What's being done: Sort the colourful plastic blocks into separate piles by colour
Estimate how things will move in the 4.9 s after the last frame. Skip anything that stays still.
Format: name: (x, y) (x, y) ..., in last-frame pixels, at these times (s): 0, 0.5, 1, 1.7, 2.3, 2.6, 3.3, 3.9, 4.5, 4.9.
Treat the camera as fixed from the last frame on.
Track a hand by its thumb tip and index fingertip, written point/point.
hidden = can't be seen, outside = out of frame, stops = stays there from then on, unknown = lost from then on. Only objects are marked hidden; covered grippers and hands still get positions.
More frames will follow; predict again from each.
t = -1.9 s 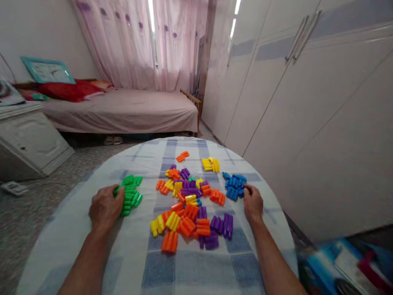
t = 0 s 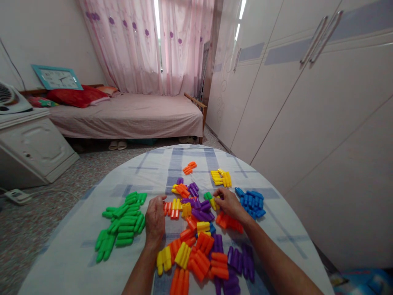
green plastic block: (208, 196) (215, 174) (177, 200) (164, 201) (154, 201) (129, 210) hidden hidden hidden hidden
yellow plastic block: (214, 203) (220, 180) (188, 203) (221, 177) (226, 179) (229, 181) (229, 181) hidden hidden hidden
orange plastic block: (221, 220) (221, 220) (221, 220) (221, 220) (221, 220) (221, 220) (222, 223) (210, 184) (200, 175) (195, 170)
left hand: (159, 199)/(166, 198) (159, 199)/(166, 198) (173, 204)/(173, 195) (167, 199)/(167, 201) (160, 198)/(158, 192) (133, 208)/(130, 203) (169, 207)/(171, 202) (163, 204)/(168, 202) stops
right hand: (217, 200)/(214, 197) (224, 177)/(219, 175) (190, 198)/(184, 194) (222, 174)/(218, 171) (224, 177)/(221, 173) (237, 213)/(231, 208) (230, 228)/(225, 217) (209, 186)/(206, 180) (188, 174)/(195, 167) (201, 171)/(203, 166)

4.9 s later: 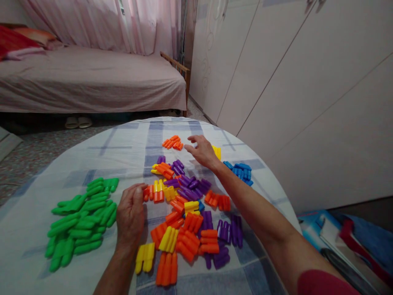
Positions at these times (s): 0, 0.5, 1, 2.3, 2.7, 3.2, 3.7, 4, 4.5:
orange plastic block: (212, 198) (211, 199) (184, 154) (174, 150) hidden hidden hidden hidden hidden
orange plastic block: (224, 202) (224, 202) (224, 202) (211, 177) (183, 148) (183, 153) stops
orange plastic block: (165, 170) (165, 170) (165, 170) (165, 170) (165, 170) (164, 169) (156, 185) (157, 188) (198, 167)
left hand: (139, 189)/(147, 187) (140, 190)/(147, 188) (141, 189)/(148, 187) (141, 189)/(148, 188) (141, 189)/(148, 187) (141, 189)/(148, 187) (144, 192)/(143, 180) (144, 192)/(149, 188) (148, 190)/(147, 184)
right hand: (186, 146)/(188, 141) (213, 206)/(210, 194) (186, 156)/(185, 151) (212, 183)/(208, 172) (183, 153)/(182, 145) (157, 178)/(165, 167) (155, 187)/(147, 186) (152, 193)/(146, 183) (197, 169)/(196, 162)

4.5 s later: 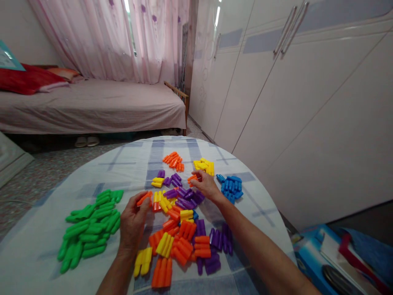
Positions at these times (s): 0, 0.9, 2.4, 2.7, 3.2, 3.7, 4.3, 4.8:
orange plastic block: (193, 179) (181, 164) hidden hidden hidden hidden hidden hidden
yellow plastic block: (158, 182) (158, 182) (157, 181) hidden hidden hidden (159, 200) (158, 200)
purple plastic block: (161, 174) (161, 174) (161, 174) (163, 174) (168, 182) (168, 186) (167, 192) (167, 192)
left hand: (149, 198)/(148, 194) (151, 199)/(146, 193) (162, 177)/(161, 172) (167, 178)/(167, 173) (172, 183)/(173, 181) (179, 189)/(181, 185) (159, 207)/(159, 198) (144, 207)/(151, 202)
right hand: (192, 180)/(191, 174) (212, 170)/(209, 162) (240, 188)/(240, 181) (240, 189)/(241, 181) (240, 189)/(241, 181) (238, 189)/(239, 181) (237, 188)/(236, 179) (217, 237)/(211, 230)

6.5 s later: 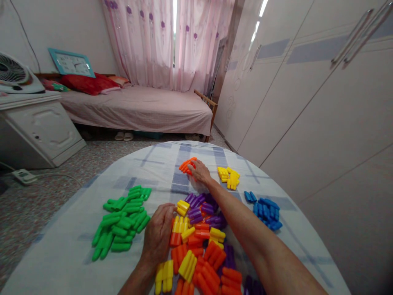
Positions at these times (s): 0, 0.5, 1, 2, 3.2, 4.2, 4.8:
purple plastic block: hidden (225, 212) (228, 216) hidden (267, 278) (267, 278) hidden
purple plastic block: hidden hidden hidden hidden hidden (267, 257) (268, 274)
right hand: (189, 165)/(189, 163) (223, 195)/(217, 188) (226, 219)/(223, 211) outside (226, 181)/(228, 170) (269, 263)/(259, 252) outside/(241, 294)

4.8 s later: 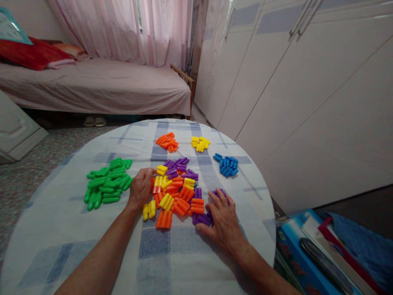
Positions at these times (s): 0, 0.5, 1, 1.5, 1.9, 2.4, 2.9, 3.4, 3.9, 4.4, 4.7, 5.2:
purple plastic block: (201, 220) (218, 213) hidden hidden hidden hidden hidden hidden hidden hidden hidden hidden
purple plastic block: (198, 193) (198, 193) (198, 193) (198, 198) (199, 201) (235, 189) (231, 188) (231, 188) (231, 188) (231, 188) (231, 188) hidden
small purple plastic block: (194, 219) (194, 219) (194, 219) (194, 219) (194, 219) (194, 219) (194, 219) (221, 202) (231, 199) hidden hidden hidden
purple plastic block: hidden hidden hidden hidden hidden (193, 175) (193, 175) (193, 175) (193, 175) (193, 175) (191, 174) (228, 186)
right hand: (199, 226)/(204, 211) (218, 215)/(218, 204) (223, 198)/(222, 189) (201, 204)/(194, 193) (203, 206)/(200, 200) (239, 194)/(239, 191) (209, 215)/(210, 211) (219, 204)/(218, 200) (237, 195)/(236, 195) (210, 180)/(207, 175) (197, 177)/(193, 174) (237, 183)/(230, 182)

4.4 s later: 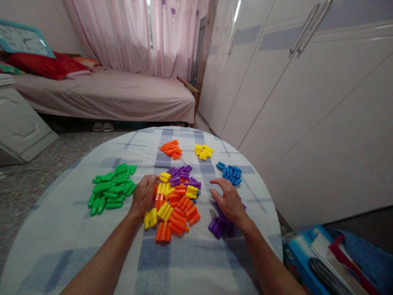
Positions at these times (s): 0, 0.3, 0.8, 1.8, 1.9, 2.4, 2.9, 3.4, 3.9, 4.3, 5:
purple plastic block: (195, 183) (193, 183) (231, 196) hidden hidden hidden hidden hidden hidden hidden hidden
purple plastic block: hidden hidden (194, 181) (194, 180) (194, 179) (193, 178) (215, 203) (212, 207) stops
purple plastic block: hidden hidden hidden hidden hidden (187, 169) (187, 169) (186, 168) (203, 169) (245, 197) (244, 201)
right hand: (213, 189)/(210, 184) (200, 186)/(195, 182) (240, 194)/(234, 192) (197, 185)/(192, 179) (195, 185)/(191, 178) (194, 184)/(192, 177) (216, 210)/(216, 198) (194, 171)/(185, 164) (208, 176)/(203, 167) (250, 205)/(246, 197) (225, 182)/(233, 166)

